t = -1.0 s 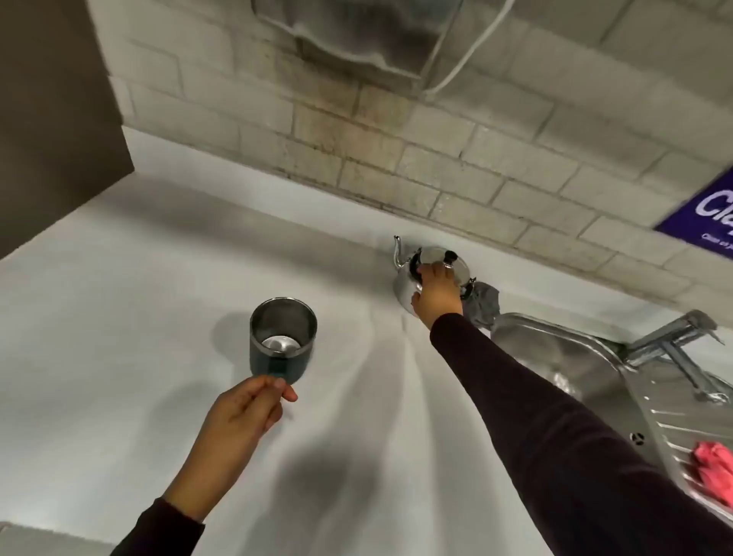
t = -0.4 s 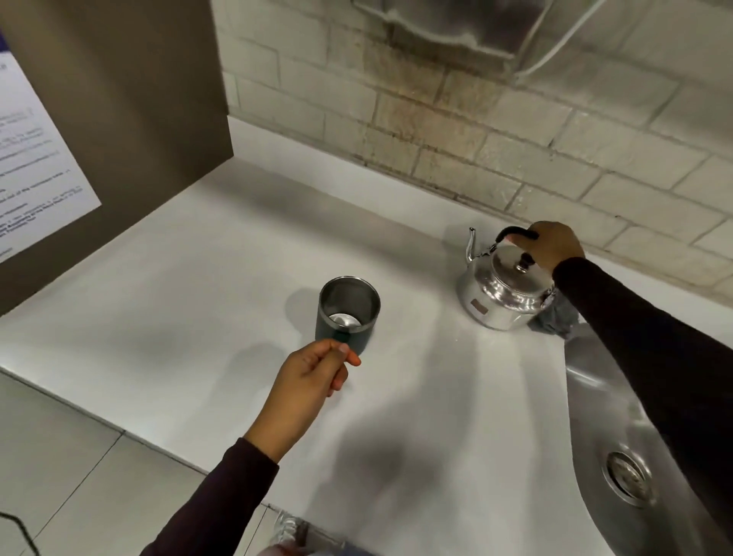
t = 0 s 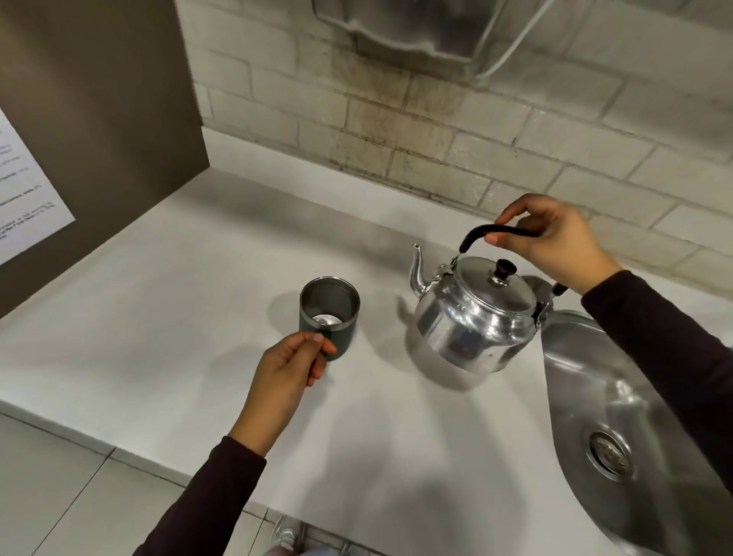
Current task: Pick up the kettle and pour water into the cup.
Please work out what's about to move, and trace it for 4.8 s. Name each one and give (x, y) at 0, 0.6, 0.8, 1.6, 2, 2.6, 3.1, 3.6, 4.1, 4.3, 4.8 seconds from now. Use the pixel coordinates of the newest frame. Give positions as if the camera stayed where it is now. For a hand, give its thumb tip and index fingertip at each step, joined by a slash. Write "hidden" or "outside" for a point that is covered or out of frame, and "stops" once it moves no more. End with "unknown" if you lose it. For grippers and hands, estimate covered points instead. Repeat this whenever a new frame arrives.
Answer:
silver kettle with black handle: (478, 314) (478, 361) (475, 344) (465, 329) (464, 324) (469, 316) (471, 316) (475, 314) (487, 345) (497, 349) (500, 276)
left hand: (314, 334)/(333, 352) (313, 332)/(333, 349) (305, 331)/(324, 347) (333, 327)/(334, 364) (332, 326)/(321, 367) (332, 327)/(319, 367) (332, 327)/(319, 366) (333, 326)/(320, 367) (285, 310)/(297, 337) (300, 278)/(309, 308) (399, 274)/(406, 302)
right hand: (481, 238)/(498, 231) (417, 293)/(423, 288) (411, 277)/(414, 271) (386, 265)/(391, 259) (379, 262)/(385, 255) (375, 257)/(382, 250) (373, 259)/(381, 250) (378, 254)/(385, 244) (466, 272)/(490, 271) (507, 272)/(528, 283) (511, 217)/(534, 231)

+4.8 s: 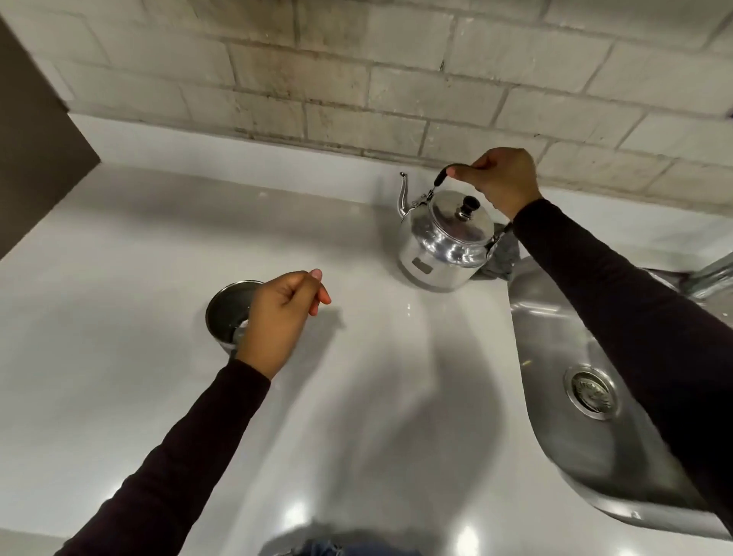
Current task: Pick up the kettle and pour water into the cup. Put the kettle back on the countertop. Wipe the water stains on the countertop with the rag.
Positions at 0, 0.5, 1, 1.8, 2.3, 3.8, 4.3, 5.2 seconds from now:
silver kettle with black handle: (448, 238) (433, 233) stops
dark green metal mug: (233, 315) (233, 315) (233, 315) (233, 315) (241, 334) (199, 326) (169, 308) (243, 322)
gray rag: (500, 257) (500, 257) (489, 275) (473, 299) (286, 451) (314, 382) (170, 431) (309, 441)
left hand: (313, 269)/(325, 304) (328, 269)/(340, 301) (320, 267)/(334, 307) (224, 362)/(243, 395) (245, 362)/(256, 378) (201, 338)/(175, 376) (167, 325)/(145, 368) (244, 342)/(225, 380)
right hand: (446, 168)/(475, 180) (416, 182)/(437, 188) (475, 231)/(470, 220) (450, 303)/(461, 292) (350, 383)/(348, 395) (339, 356)/(349, 326) (220, 412)/(203, 385) (334, 408)/(339, 378)

